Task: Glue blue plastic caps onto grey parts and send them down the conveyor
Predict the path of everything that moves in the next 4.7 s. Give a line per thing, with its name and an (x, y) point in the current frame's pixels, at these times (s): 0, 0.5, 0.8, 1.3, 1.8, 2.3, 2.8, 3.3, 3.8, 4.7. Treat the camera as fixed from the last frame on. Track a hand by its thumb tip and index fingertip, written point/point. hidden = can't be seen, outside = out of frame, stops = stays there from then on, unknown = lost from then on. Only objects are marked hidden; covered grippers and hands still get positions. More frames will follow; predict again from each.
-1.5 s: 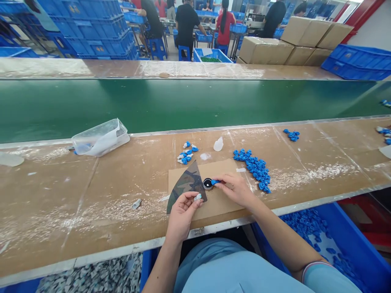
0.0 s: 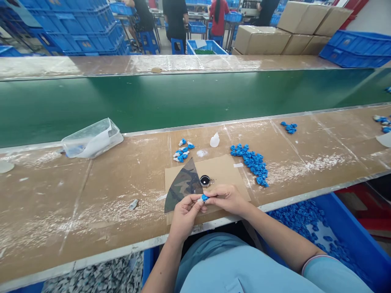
blue plastic cap: (205, 198) (198, 185) (180, 165) (185, 162) stops
small grey plastic part: (200, 201) (193, 189) (176, 169) hidden hidden hidden hidden hidden hidden hidden
small grey plastic part: (134, 203) (134, 203) (134, 203) (133, 204) (151, 197) (187, 199) (190, 196) (197, 196) (199, 202) (176, 171)
blue plastic cap: hidden hidden hidden (243, 165) (223, 177) (213, 178) (210, 179) (211, 185) (204, 199) (179, 168)
left hand: (204, 200)/(205, 198) (197, 189)/(194, 186) (181, 166)/(177, 165) (132, 202)/(127, 197) (155, 198)/(152, 192) (192, 198)/(189, 197) (195, 198)/(191, 192) (199, 198)/(196, 191) (202, 203)/(199, 197) (180, 170)/(172, 168)
right hand: (206, 200)/(202, 196) (225, 176)/(222, 176) (246, 160)/(246, 160) (243, 162)/(240, 161) (222, 179)/(218, 176) (215, 179)/(208, 176) (212, 180)/(205, 178) (213, 186)/(206, 183) (206, 201)/(199, 199) (226, 187)/(220, 184)

